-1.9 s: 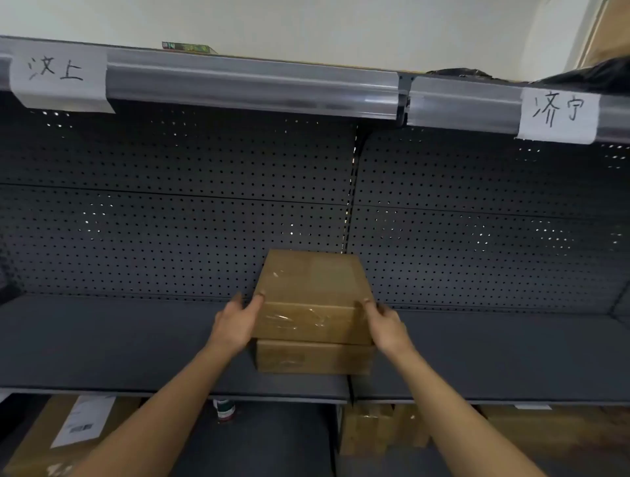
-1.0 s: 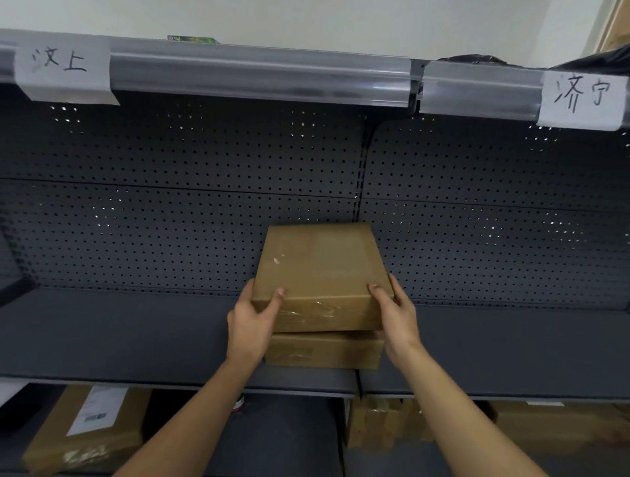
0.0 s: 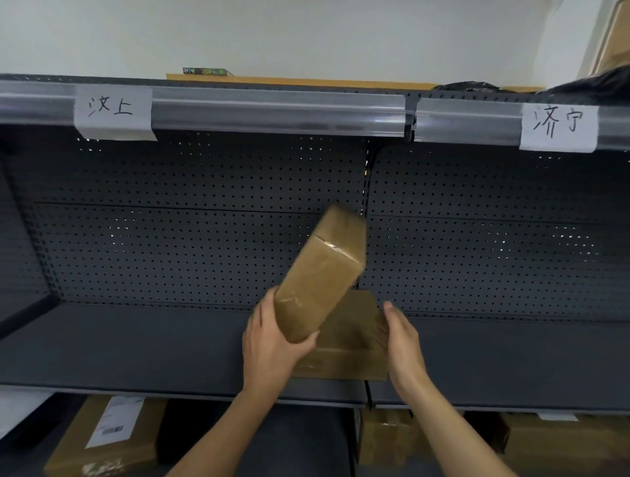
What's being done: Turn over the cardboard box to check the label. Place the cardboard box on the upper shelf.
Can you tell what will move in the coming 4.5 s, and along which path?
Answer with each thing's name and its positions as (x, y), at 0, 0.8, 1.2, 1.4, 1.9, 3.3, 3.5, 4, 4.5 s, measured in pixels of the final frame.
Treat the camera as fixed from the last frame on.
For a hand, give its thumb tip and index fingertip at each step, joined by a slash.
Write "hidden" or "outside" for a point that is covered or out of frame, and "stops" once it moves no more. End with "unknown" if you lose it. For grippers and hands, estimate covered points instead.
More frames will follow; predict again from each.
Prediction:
cardboard box labeled 汶上: (321, 272) (310, 279) (322, 298) (313, 299) (269, 312) (106, 39) (119, 55) (142, 67) (155, 75)
left hand: (322, 334)/(278, 287) (313, 322)/(291, 311) (255, 329)/(233, 303) (251, 339)/(243, 309) (187, 383)/(163, 333) outside/(27, 15) (43, 8)/(52, 32) (58, 18)/(62, 39) (83, 69)/(85, 55)
right hand: (384, 301)/(378, 299) (361, 323)/(352, 309) (384, 327)/(390, 304) (378, 326)/(383, 301) (347, 342)/(358, 305) outside/(177, 14) (167, 16)/(184, 34) (176, 10)/(222, 50) (177, 71)/(210, 67)

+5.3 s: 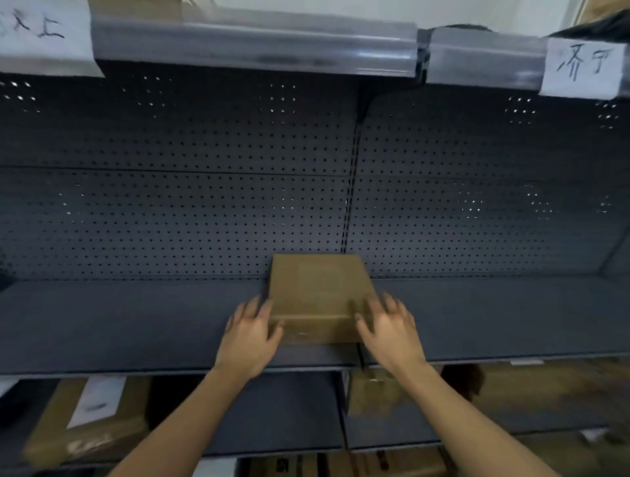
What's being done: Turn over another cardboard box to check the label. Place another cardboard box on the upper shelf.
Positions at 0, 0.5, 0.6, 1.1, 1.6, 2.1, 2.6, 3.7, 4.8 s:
cardboard box labeled 济宁: (320, 297) (322, 296) (323, 296) (323, 288) (323, 297) (315, 283) (302, 265) (333, 294) (559, 139)
left hand: (279, 321)/(267, 301) (297, 301)/(273, 285) (297, 301)/(273, 286) (297, 311)/(265, 292) (283, 317)/(259, 294) (316, 362)/(311, 302) (319, 323)/(270, 282) (269, 311)/(259, 279) (407, 225)/(363, 127)
right hand: (359, 315)/(370, 303) (353, 296)/(367, 289) (353, 296)/(365, 292) (364, 295)/(378, 284) (365, 303)/(374, 288) (360, 282)/(381, 265) (386, 288)/(388, 282) (388, 307)/(394, 285) outside

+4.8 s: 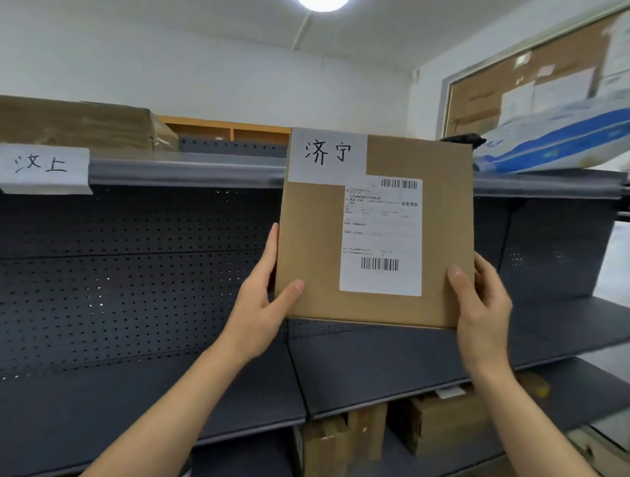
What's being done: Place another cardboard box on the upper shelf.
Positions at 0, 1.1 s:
cardboard box labeled 济宁: (376, 229) (364, 144)
left hand: (304, 281)/(277, 226) (330, 117)/(325, 126)
right hand: (452, 267)/(458, 248) (400, 119)/(402, 129)

